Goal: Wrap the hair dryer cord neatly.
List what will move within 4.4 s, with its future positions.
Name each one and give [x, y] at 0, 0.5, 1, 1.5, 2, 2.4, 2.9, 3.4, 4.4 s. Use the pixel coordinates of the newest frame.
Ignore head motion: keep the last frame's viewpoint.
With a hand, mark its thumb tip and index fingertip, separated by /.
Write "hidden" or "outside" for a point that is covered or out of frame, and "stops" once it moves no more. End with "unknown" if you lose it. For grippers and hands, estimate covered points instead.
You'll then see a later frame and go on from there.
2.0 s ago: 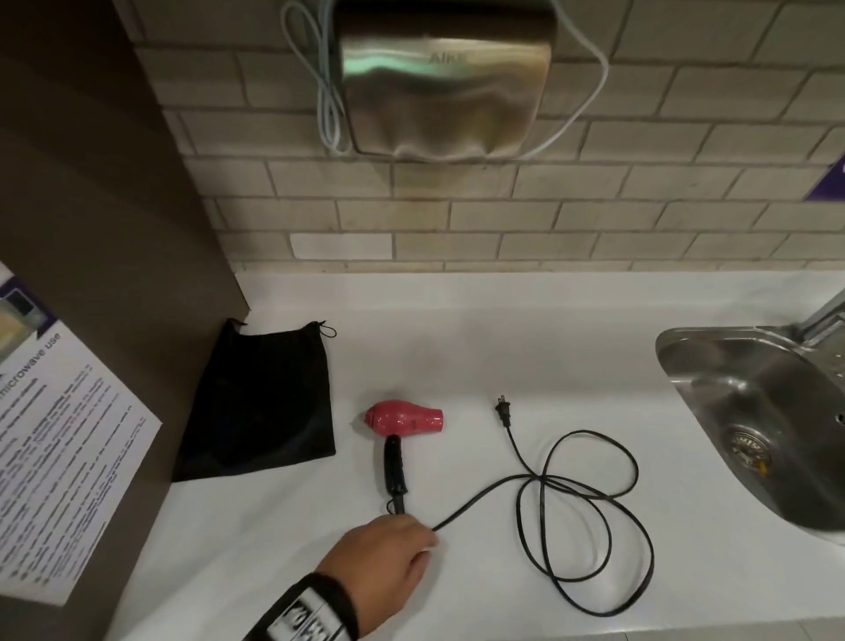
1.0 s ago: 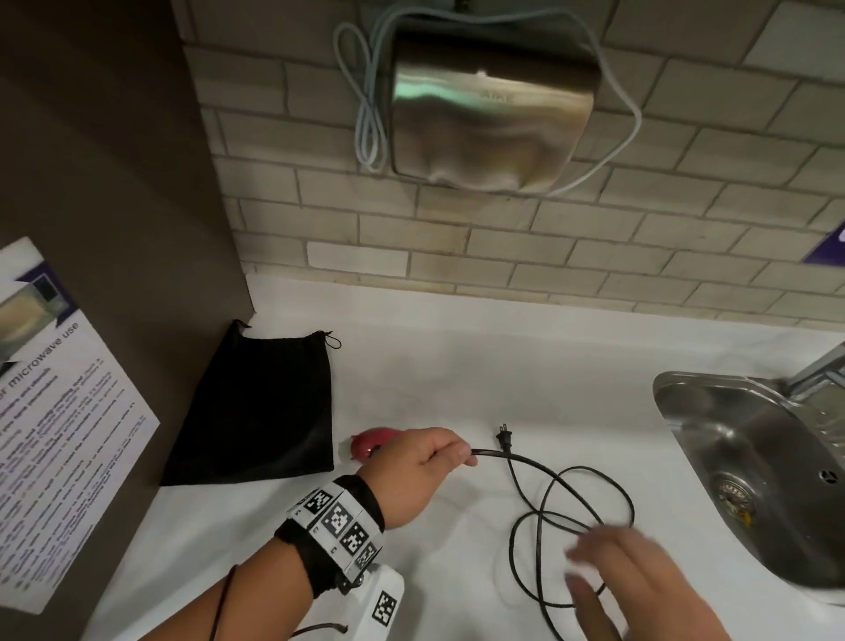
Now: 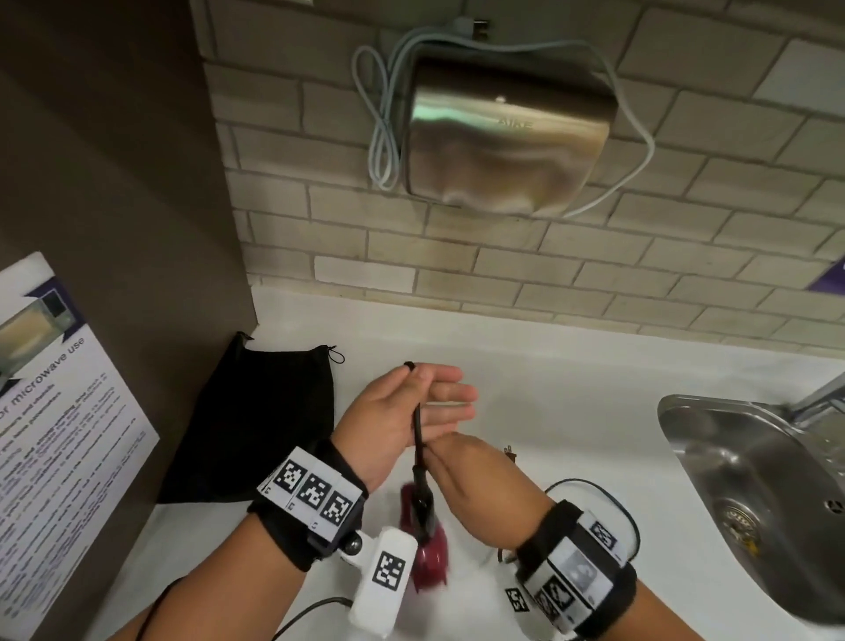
red hair dryer with black cord: [425, 542] [389, 515] [434, 531] [405, 506] [418, 549] [406, 510] [444, 577] [426, 489] [431, 505]
left hand: [427, 367]/[461, 380] [461, 391]/[478, 433] [445, 373]/[446, 404] [429, 356]/[464, 385] [450, 364]/[445, 401] [446, 378]/[459, 414] [463, 376]/[449, 417] [429, 361]/[451, 400] [439, 356]/[471, 395]
right hand: [429, 454]/[428, 472] [470, 445]/[477, 451] [456, 378]/[448, 403] [439, 461]/[449, 469] [462, 387]/[460, 406] [450, 455]/[457, 468] [468, 382]/[466, 398] [444, 451]/[453, 471] [452, 429]/[452, 450]

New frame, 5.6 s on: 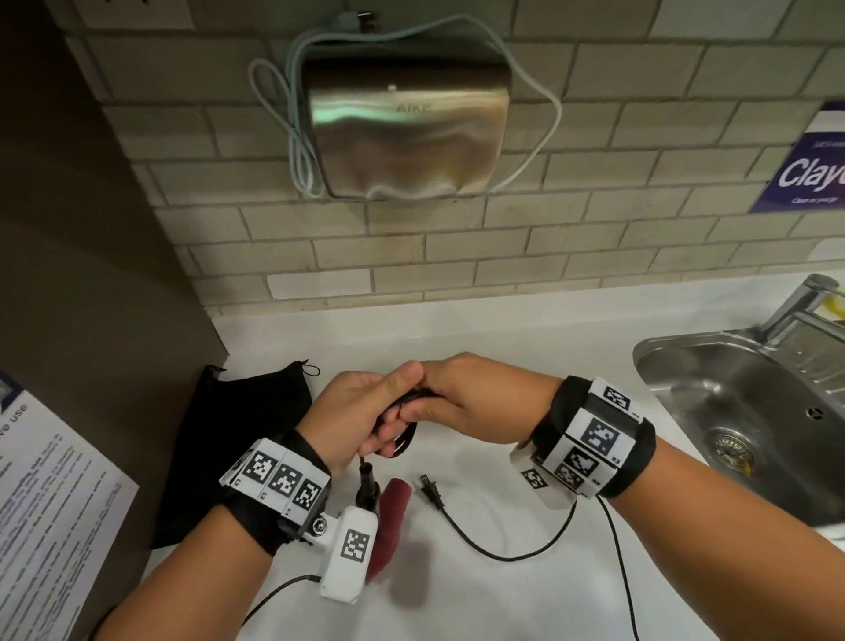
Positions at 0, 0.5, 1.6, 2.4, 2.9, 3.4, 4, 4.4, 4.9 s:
red hair dryer with black cord: [388, 521] [392, 501] [411, 549] [365, 510] [358, 560] [421, 543] [384, 493] [394, 492] [429, 520]
left hand: [419, 366]/[392, 420] [397, 367]/[387, 421] [385, 379]/[394, 407] [425, 410]/[421, 427] [331, 366]/[311, 411] [381, 357]/[368, 401] [394, 358]/[399, 385] [389, 356]/[400, 383] [407, 355]/[435, 371]
right hand: [404, 404]/[392, 403] [404, 406]/[403, 411] [410, 393]/[404, 413] [415, 410]/[433, 411] [534, 347]/[539, 367] [428, 380]/[426, 413] [405, 376]/[413, 391] [457, 337]/[437, 372] [425, 350]/[413, 377]

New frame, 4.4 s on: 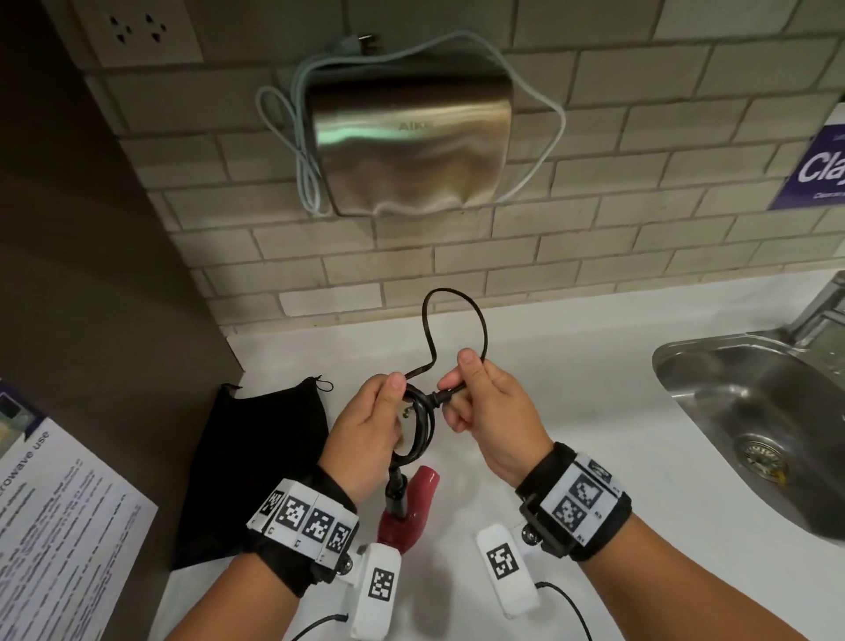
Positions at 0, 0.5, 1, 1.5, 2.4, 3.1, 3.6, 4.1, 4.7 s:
red hair dryer with black cord: [407, 513] [444, 542] [405, 500] [400, 505] [379, 511] [379, 497] [459, 546] [378, 496] [441, 550]
left hand: [399, 374]/[410, 400] [416, 372]/[446, 387] [404, 363]/[431, 383] [389, 368]/[408, 383] [313, 360]/[315, 380] [360, 347]/[315, 310] [418, 381]/[461, 430] [369, 346]/[435, 365] [429, 384]/[442, 357]
right hand: [466, 352]/[447, 388] [435, 366]/[424, 393] [422, 383]/[411, 412] [400, 434]/[398, 412] [642, 411]/[598, 459] [374, 593]/[360, 614] [433, 203]/[420, 169] [451, 335]/[459, 326] [435, 389]/[432, 393]

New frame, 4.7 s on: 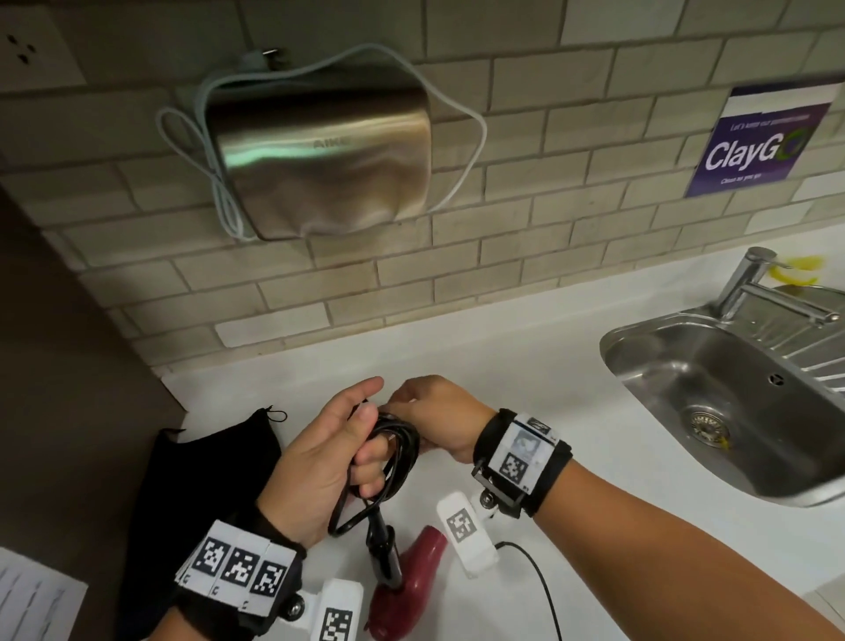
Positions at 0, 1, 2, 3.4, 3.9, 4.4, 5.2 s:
red hair dryer with black cord: [403, 585] [391, 562] [363, 551] [357, 552] [338, 508] [353, 572] [357, 550]
left hand: [371, 412]/[385, 380] [325, 386]/[339, 380] [363, 401]/[360, 423] [340, 392]/[331, 414] [303, 374]/[286, 377] [332, 403]/[378, 445] [325, 388]/[356, 407]
right hand: [384, 411]/[383, 416] [371, 403]/[357, 421] [363, 461]/[363, 452] [483, 318]/[477, 317] [352, 484]/[349, 474] [337, 420]/[343, 407] [365, 427]/[351, 429]

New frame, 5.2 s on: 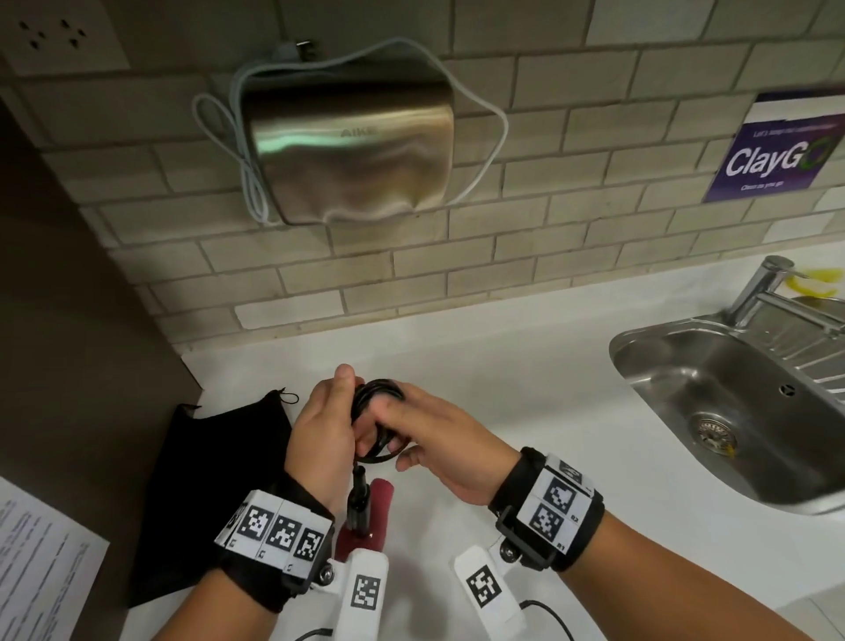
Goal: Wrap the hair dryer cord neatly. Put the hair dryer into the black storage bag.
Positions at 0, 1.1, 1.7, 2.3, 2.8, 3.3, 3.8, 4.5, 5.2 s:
red hair dryer with black cord: [366, 519] [389, 522] [391, 523] [378, 538] [397, 547] [397, 548] [413, 549] [424, 532] [390, 493]
left hand: [342, 366]/[370, 387] [393, 405]/[394, 394] [379, 414]/[377, 412] [378, 427]/[385, 436] [360, 416]/[388, 413] [374, 415]/[393, 418] [374, 417]/[394, 421] [476, 569]/[450, 510] [364, 529]/[400, 509]
right hand: [379, 404]/[365, 407] [407, 411]/[399, 417] [404, 417]/[392, 411] [398, 435]/[388, 402] [391, 421]/[376, 378] [412, 395]/[382, 385] [396, 407]/[381, 394] [438, 390]/[432, 391] [441, 472]/[438, 474]

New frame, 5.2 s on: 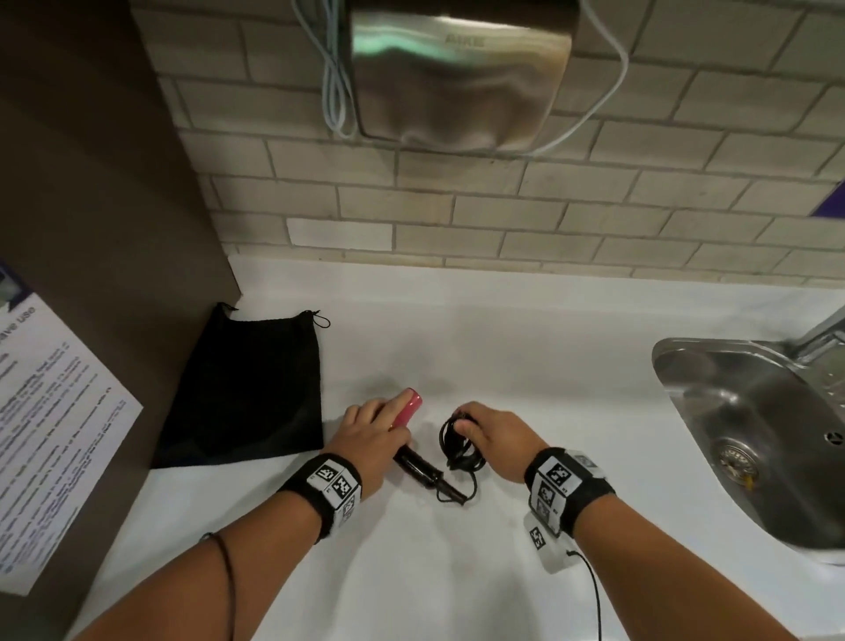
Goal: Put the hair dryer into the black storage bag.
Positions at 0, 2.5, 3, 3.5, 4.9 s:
red hair dryer with black cord: [407, 430] [387, 428] [387, 428] [387, 428] [397, 424]
black drawstring storage bag: [247, 389] hidden [251, 407] [257, 444] [311, 498]

